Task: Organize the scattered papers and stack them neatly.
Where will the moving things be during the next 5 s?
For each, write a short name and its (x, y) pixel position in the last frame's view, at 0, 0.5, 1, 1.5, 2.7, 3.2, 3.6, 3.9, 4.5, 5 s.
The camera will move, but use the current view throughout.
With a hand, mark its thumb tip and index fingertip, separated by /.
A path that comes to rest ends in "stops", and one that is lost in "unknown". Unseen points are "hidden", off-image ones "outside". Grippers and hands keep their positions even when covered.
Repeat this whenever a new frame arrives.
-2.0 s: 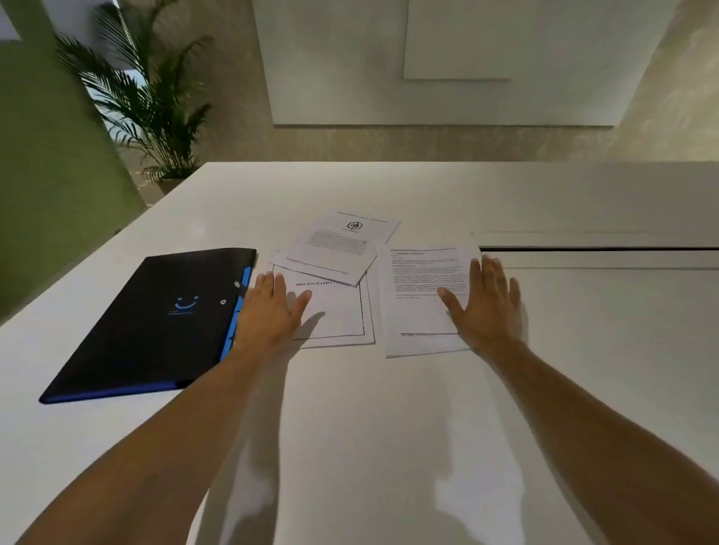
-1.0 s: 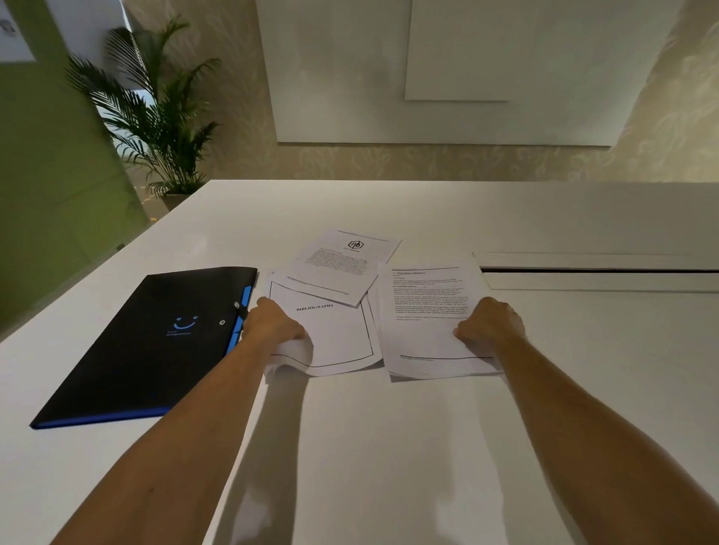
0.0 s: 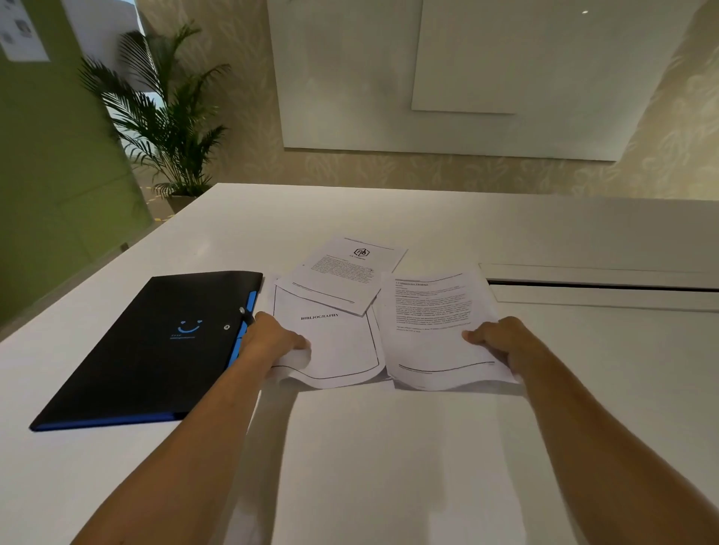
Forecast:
bordered paper titled Bibliography: (327, 338) (316, 337) (240, 257) (389, 285) (456, 325) (457, 318) (454, 319) (459, 307) (429, 309) (398, 323)
paper with dense printed text: (438, 327) (439, 328) (443, 302) (470, 315) hidden hidden hidden hidden hidden hidden
paper with round logo and text: (346, 272) (346, 272) (346, 272) (346, 272) (334, 269) (335, 268) (335, 268) (337, 277) (342, 306) (333, 306)
left hand: (311, 341)/(271, 326) (284, 327)/(263, 315) (221, 243)/(206, 207) (360, 306)/(346, 281) (337, 305)/(324, 305) (333, 303)/(322, 294) (314, 305)/(323, 286) (328, 317)/(332, 319) (345, 332)/(346, 340) (334, 308)/(311, 311)
right hand: (461, 342)/(478, 342) (475, 343)/(479, 334) (476, 309)/(484, 288) (459, 342)/(462, 327) (492, 352)/(491, 334) (491, 348)/(491, 330) (487, 348)/(487, 329) (490, 336)/(490, 319) (459, 332)/(460, 317) (434, 338)/(436, 323)

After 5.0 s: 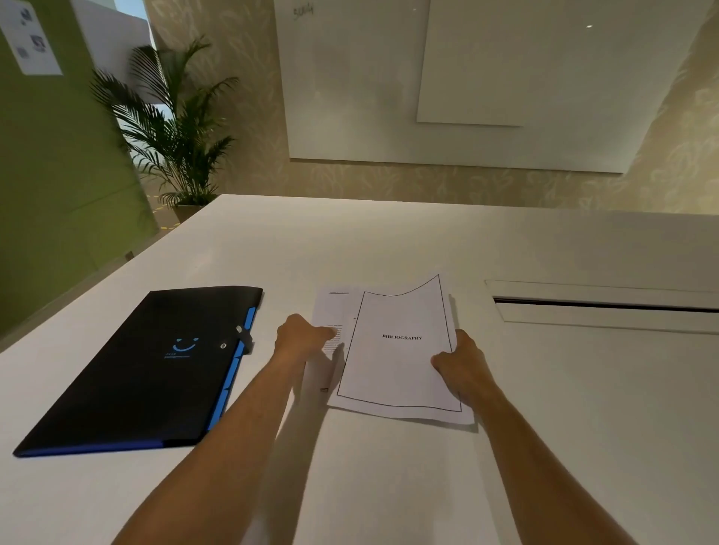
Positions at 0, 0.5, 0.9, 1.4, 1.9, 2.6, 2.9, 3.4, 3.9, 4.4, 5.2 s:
bordered paper titled Bibliography: (401, 344) (387, 351) (385, 355) (382, 358) (381, 348) (410, 294) (405, 306) (405, 307) (406, 296) (402, 301) (388, 286)
left hand: (334, 329)/(311, 330) (343, 333)/(319, 337) (353, 335)/(317, 323) (353, 344)/(324, 341) (354, 342)/(331, 316) (363, 267)/(340, 235) (356, 257)/(341, 246) (365, 273)/(360, 258) (355, 269)/(355, 260) (362, 301)/(362, 296) (364, 308)/(354, 298)
right hand: (439, 362)/(441, 345) (420, 356)/(441, 349) (423, 356)/(440, 362) (424, 358)/(442, 363) (429, 349)/(439, 360) (468, 272)/(485, 246) (457, 309)/(471, 277) (454, 314)/(468, 278) (454, 312)/(471, 280) (445, 332)/(455, 304) (435, 338)/(441, 323)

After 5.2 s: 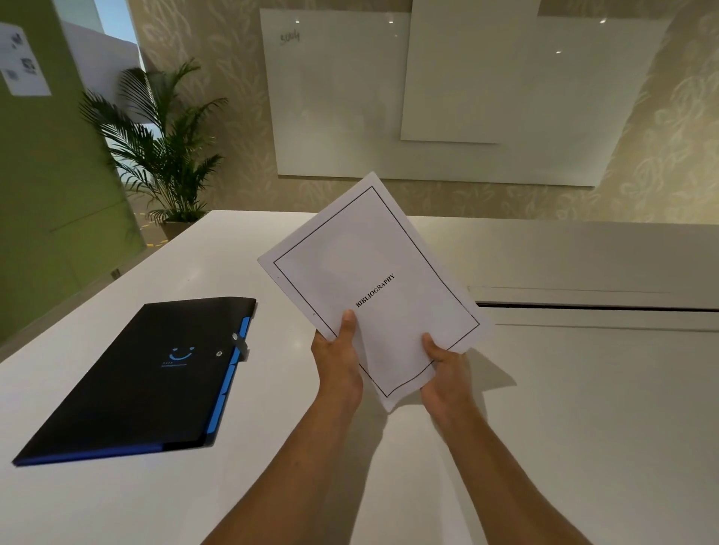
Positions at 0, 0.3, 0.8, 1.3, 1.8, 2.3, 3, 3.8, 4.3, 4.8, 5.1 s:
bordered paper titled Bibliography: (375, 291) (388, 293) (388, 292) (380, 311) (389, 315) (381, 276) (387, 288) (387, 303) (386, 300) (384, 303) (380, 336)
left hand: (353, 312)/(344, 303) (340, 312)/(331, 299) (315, 271)/(306, 266) (320, 322)/(304, 303) (318, 307)/(311, 297) (349, 291)/(342, 284) (346, 268)/(338, 254) (332, 303)/(333, 288) (331, 298)/(337, 283) (325, 291)/(332, 284) (325, 318)/(332, 309)
right hand: (419, 338)/(425, 325) (445, 323)/(451, 310) (450, 294)/(458, 280) (439, 327)/(443, 307) (454, 319)/(458, 310) (423, 329)/(430, 313) (427, 289)/(432, 264) (443, 312)/(444, 295) (445, 307)/(439, 302) (438, 299)/(440, 291) (426, 323)/(427, 317)

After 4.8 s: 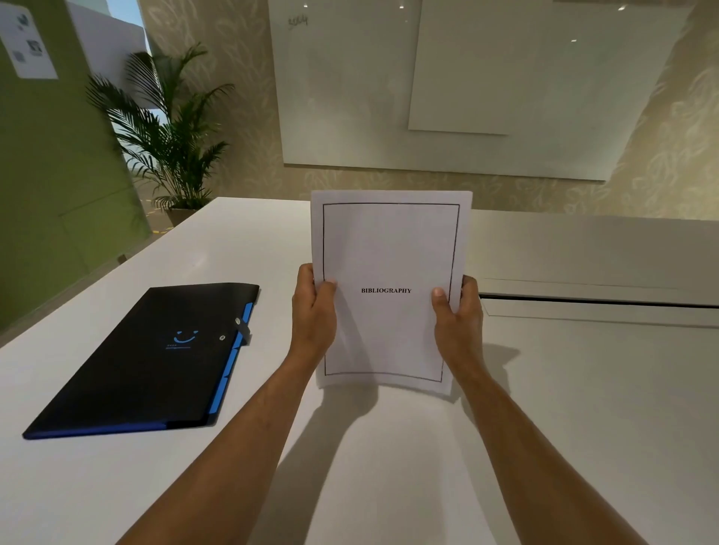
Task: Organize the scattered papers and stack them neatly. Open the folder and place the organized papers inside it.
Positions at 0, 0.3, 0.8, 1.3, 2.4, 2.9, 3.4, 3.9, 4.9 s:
bordered paper titled Bibliography: (386, 290) (382, 324) (387, 356) stops
black and blue smiley folder: (161, 354) (161, 354) (161, 354) (161, 354) (207, 354) (228, 354) (236, 356) (240, 357) (228, 337)
left hand: (328, 277)/(334, 270) (328, 305)/(335, 296) (342, 336)/(341, 336) (332, 326)/(322, 319) (293, 332)/(303, 333) (292, 350)/(292, 327) (304, 352)/(304, 337) (301, 356)/(307, 336) (296, 333)/(250, 286)
right hand: (440, 288)/(443, 280) (428, 312)/(429, 306) (430, 345)/(441, 334) (424, 341)/(439, 339) (300, 338)/(300, 323) (314, 332)/(317, 319) (317, 339)/(323, 321) (325, 335)/(326, 320) (320, 325)/(320, 309)

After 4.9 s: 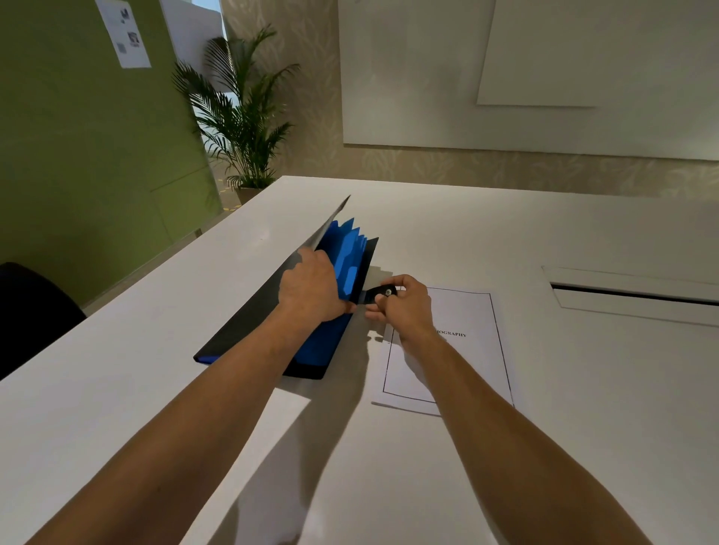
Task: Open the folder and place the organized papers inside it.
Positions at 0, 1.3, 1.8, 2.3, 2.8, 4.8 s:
bordered paper titled Bibliography: (447, 340) (447, 340) (446, 341) (445, 342) (444, 339) (448, 278)
black and blue smiley folder: (298, 303) (310, 318) (309, 319) (309, 319) (310, 319) (404, 330)
left hand: (357, 306)/(315, 258) (386, 336)/(347, 325) (384, 348)/(349, 327) (384, 346)/(349, 328) (384, 346)/(349, 328) (448, 303)/(443, 300)
right hand: (380, 301)/(381, 285) (479, 332)/(509, 328) (488, 336)/(503, 346) (485, 339)/(508, 328) (470, 323)/(502, 320) (435, 313)/(448, 303)

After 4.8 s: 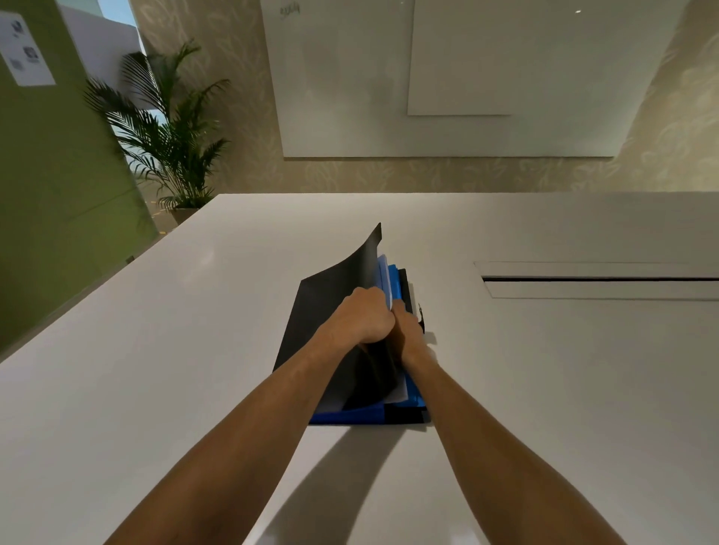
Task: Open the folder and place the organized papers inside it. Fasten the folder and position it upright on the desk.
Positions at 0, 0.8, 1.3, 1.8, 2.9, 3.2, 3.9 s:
black and blue smiley folder: (346, 339) (352, 344) (353, 344) (354, 345) (415, 269) (423, 246) (422, 240)
left hand: (386, 307)/(383, 305) (400, 349)/(394, 338) (398, 346)/(398, 325) (340, 336)/(316, 320) (373, 273)/(364, 256) (388, 246)/(380, 239) (391, 244)/(388, 242)
right hand: (378, 318)/(390, 307) (410, 336)/(404, 328) (406, 346)/(404, 325) (417, 346)/(428, 342) (464, 293)/(475, 269) (464, 264)/(474, 250) (457, 249)/(462, 251)

